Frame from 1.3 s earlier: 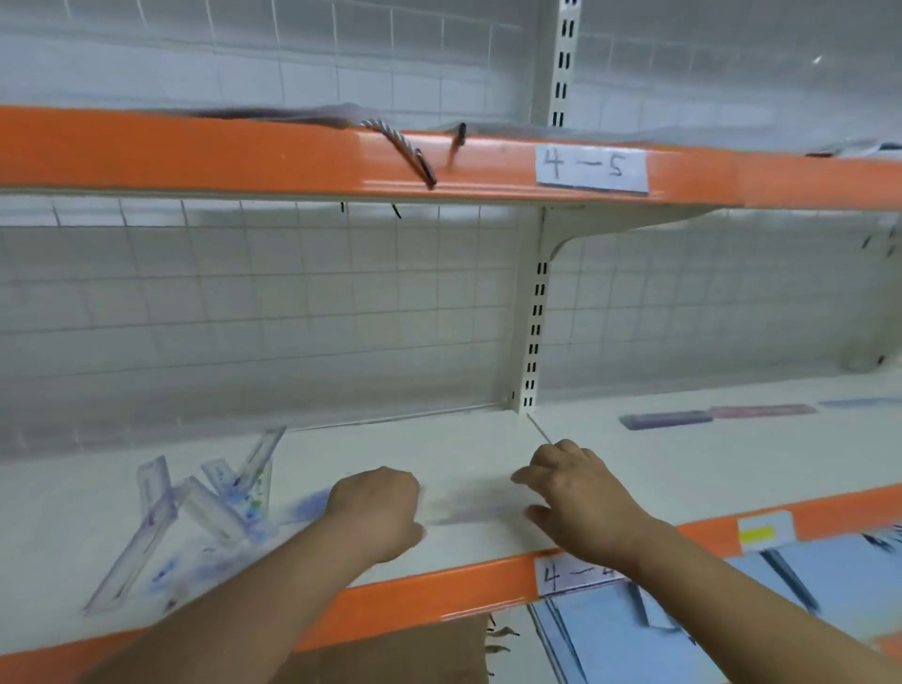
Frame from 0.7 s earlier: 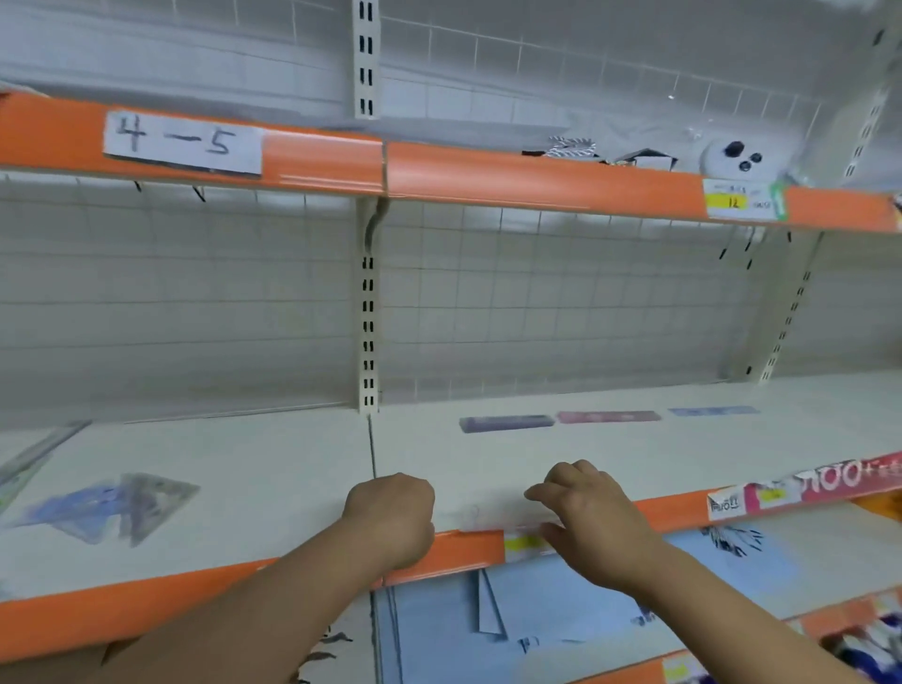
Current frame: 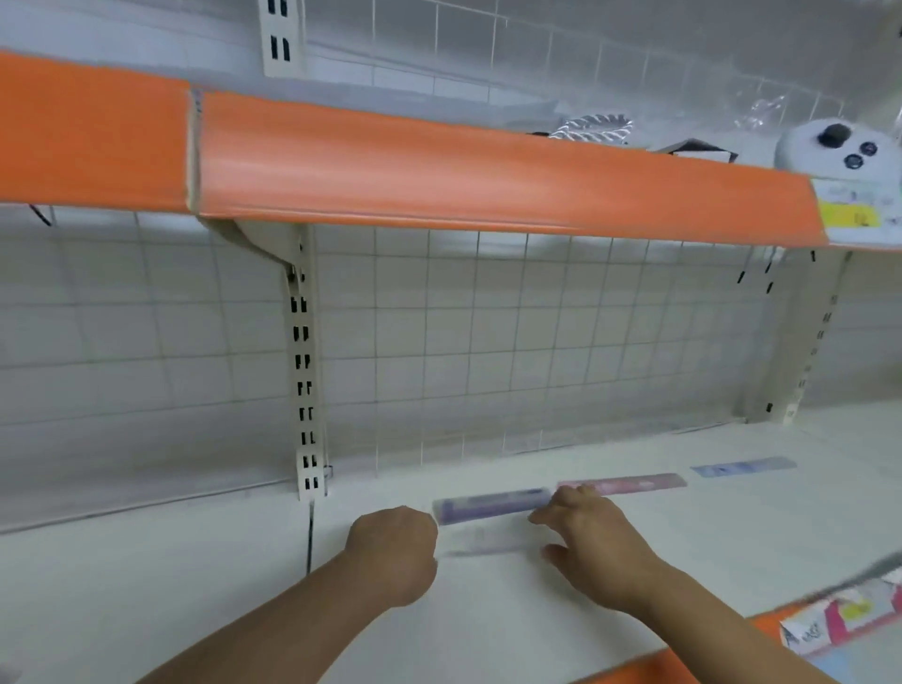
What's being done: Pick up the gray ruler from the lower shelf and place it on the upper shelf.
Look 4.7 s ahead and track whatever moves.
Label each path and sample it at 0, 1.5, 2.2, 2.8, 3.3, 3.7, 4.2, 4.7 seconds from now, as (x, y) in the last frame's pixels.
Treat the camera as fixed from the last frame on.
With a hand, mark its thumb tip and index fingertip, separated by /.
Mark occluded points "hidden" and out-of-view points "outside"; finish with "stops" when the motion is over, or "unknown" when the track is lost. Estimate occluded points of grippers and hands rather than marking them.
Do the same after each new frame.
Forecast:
translucent gray ruler: (490, 537) (484, 505) hidden hidden hidden hidden hidden hidden
left hand: (425, 543)/(414, 542) (427, 546)/(413, 554) outside unknown
right hand: (541, 535)/(521, 503) (476, 493)/(460, 480) outside outside outside outside outside outside

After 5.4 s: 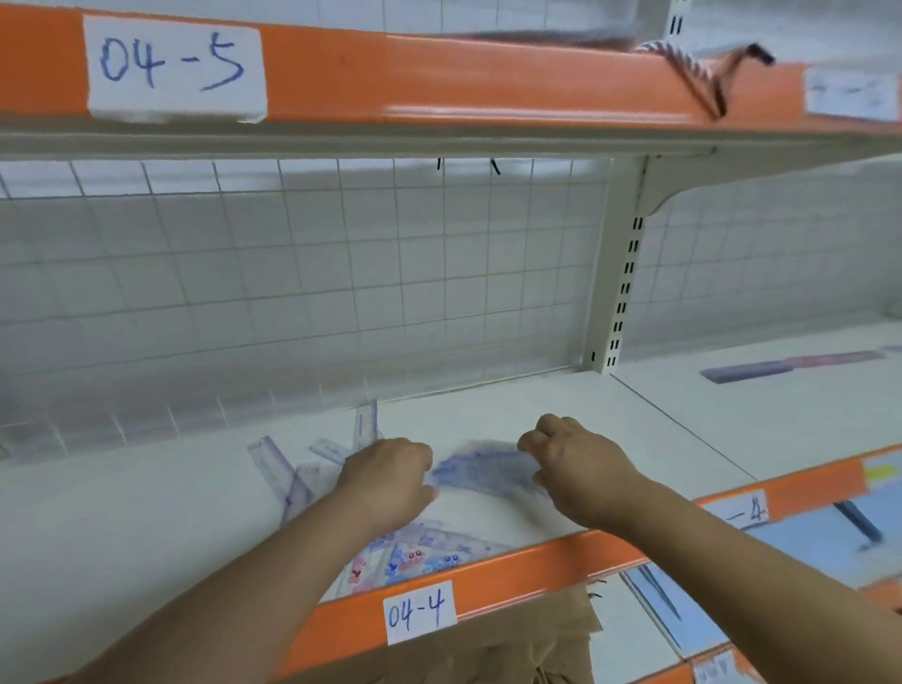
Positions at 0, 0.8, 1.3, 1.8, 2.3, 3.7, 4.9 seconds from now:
translucent gray ruler: (482, 467) (791, 452) (795, 414) (755, 389) (739, 369) (730, 372) hidden
left hand: (434, 476)/(424, 462) (757, 448)/(722, 440) (762, 407)/(735, 401) (726, 381)/(703, 378) (724, 366)/(700, 365) (719, 384)/(693, 383) (557, 598)/(519, 614)
right hand: (533, 466)/(517, 439) (871, 457)/(833, 431) (857, 412)/(830, 389) (803, 384)/(781, 371) (776, 361)/(759, 356) (748, 368)/(736, 375) (581, 571)/(587, 563)

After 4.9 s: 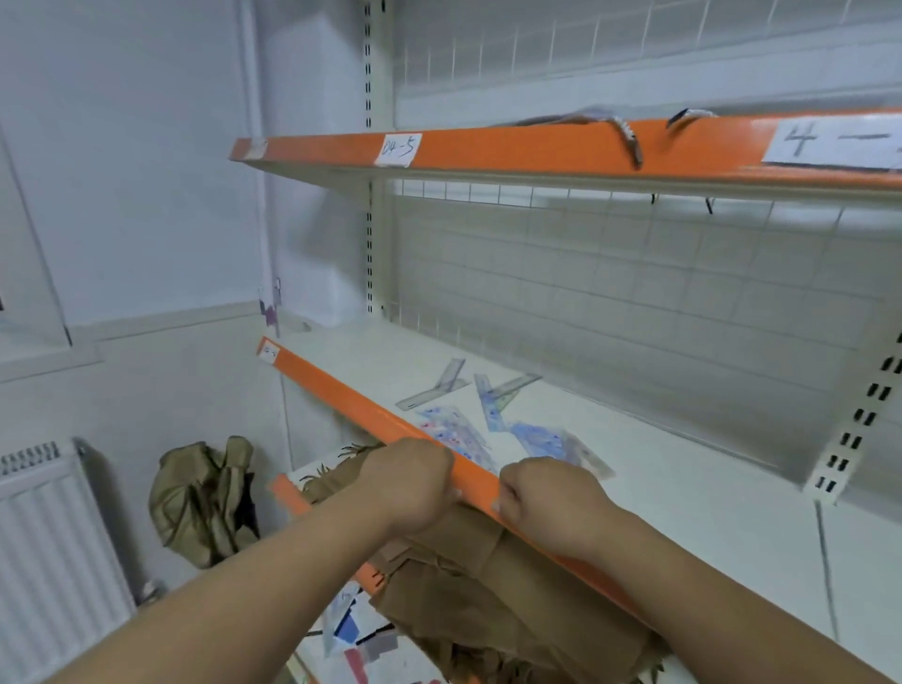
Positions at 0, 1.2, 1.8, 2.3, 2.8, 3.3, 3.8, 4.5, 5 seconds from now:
translucent gray ruler: (451, 375) (452, 373) (439, 374) (426, 374) (438, 379) (471, 398) (543, 438) outside outside
left hand: (461, 476)/(442, 469) (400, 357)/(397, 353) (395, 354)/(396, 352) (388, 356)/(392, 353) (411, 368)/(416, 360) (432, 378)/(441, 373) (494, 405)/(498, 401) (792, 630)/(782, 602) outside
right hand: (493, 488)/(507, 496) (442, 372)/(452, 377) (449, 383)/(443, 378) (435, 367)/(439, 363) (426, 368)/(436, 362) (473, 390)/(483, 376) (555, 436)/(564, 426) outside outside

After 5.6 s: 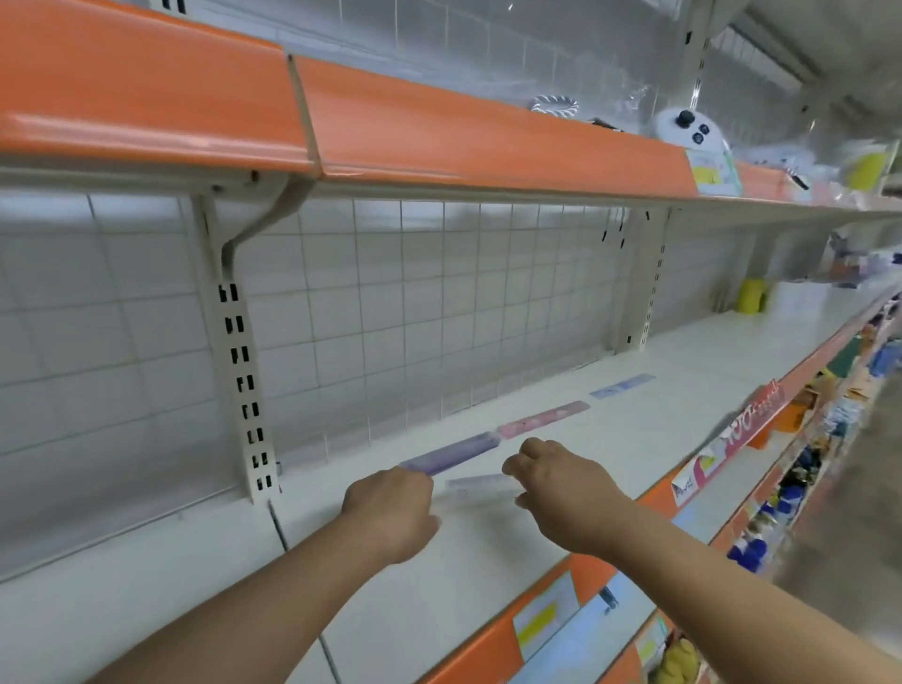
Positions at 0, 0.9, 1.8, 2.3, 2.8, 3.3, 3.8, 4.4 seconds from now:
translucent gray ruler: (476, 491) (429, 459) hidden hidden hidden hidden hidden hidden
left hand: (433, 504)/(422, 513) (401, 489)/(381, 495) (365, 537)/(334, 538) outside outside unknown
right hand: (513, 486)/(505, 462) (455, 444)/(443, 443) (404, 482)/(391, 469) (161, 647)/(155, 607) outside outside outside outside

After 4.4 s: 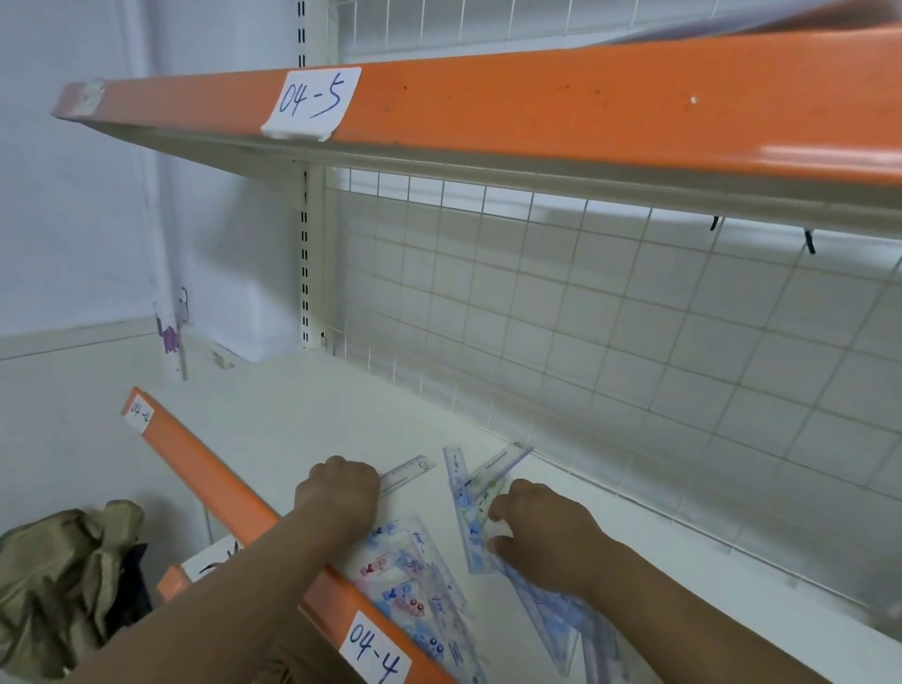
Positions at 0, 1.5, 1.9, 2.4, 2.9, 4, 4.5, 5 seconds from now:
translucent gray ruler: (392, 479) (436, 482) (489, 499) (575, 559) (521, 548) (528, 638) (562, 558) (581, 589)
left hand: (346, 495)/(351, 487) (422, 490)/(420, 463) (453, 502)/(454, 461) (528, 576)/(551, 509) (487, 524)/(521, 514) (483, 530)/(536, 476) (510, 561)/(543, 487) (543, 556)/(527, 541)
right hand: (486, 528)/(488, 506) (486, 510)/(472, 473) (531, 513)/(531, 485) (628, 586)/(625, 549) (550, 555)/(549, 556) (566, 635)/(538, 601) (613, 583)/(620, 550) (598, 613)/(608, 566)

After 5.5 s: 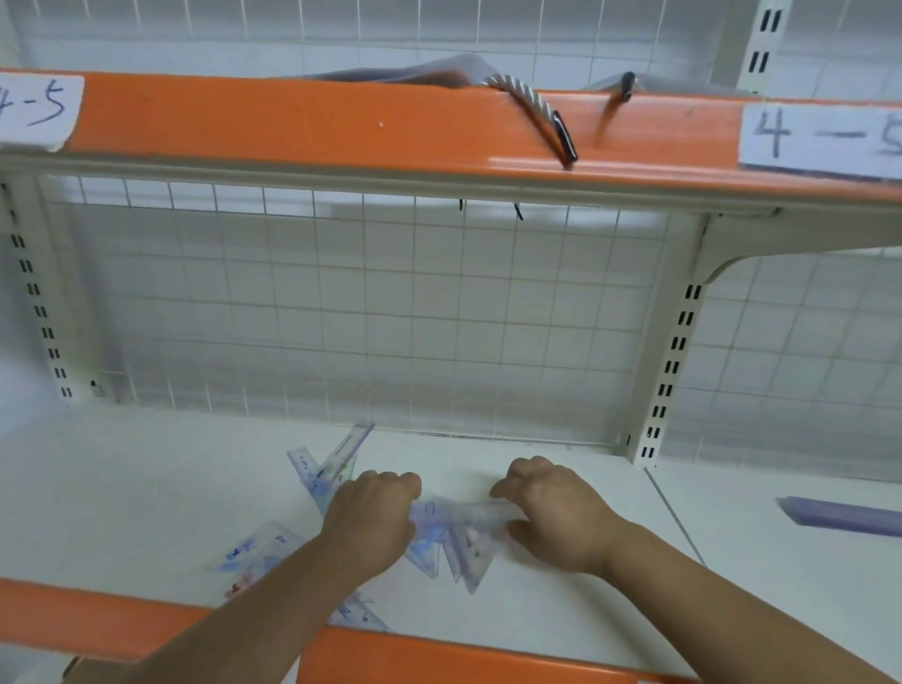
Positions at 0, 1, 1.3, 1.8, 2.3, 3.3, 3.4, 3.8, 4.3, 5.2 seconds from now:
translucent gray ruler: (462, 513) (753, 514) (848, 518) (852, 511) (841, 513) (861, 512) (868, 512) hidden hidden hidden
left hand: (413, 506)/(410, 493) (695, 499)/(683, 492) (787, 512)/(766, 503) (826, 529)/(788, 510) (818, 521)/(782, 502) (820, 530)/(780, 506) (815, 533)/(775, 510) (749, 538)/(715, 523) (494, 630)/(471, 639) (250, 521)/(241, 527)
right hand: (503, 512)/(482, 479) (808, 515)/(773, 487) outside/(872, 504) (889, 516)/(861, 494) (878, 518)/(861, 506) (877, 517)/(857, 501) (874, 513)/(853, 506) (796, 536)/(782, 526) (583, 617)/(577, 593) (340, 481)/(351, 483)

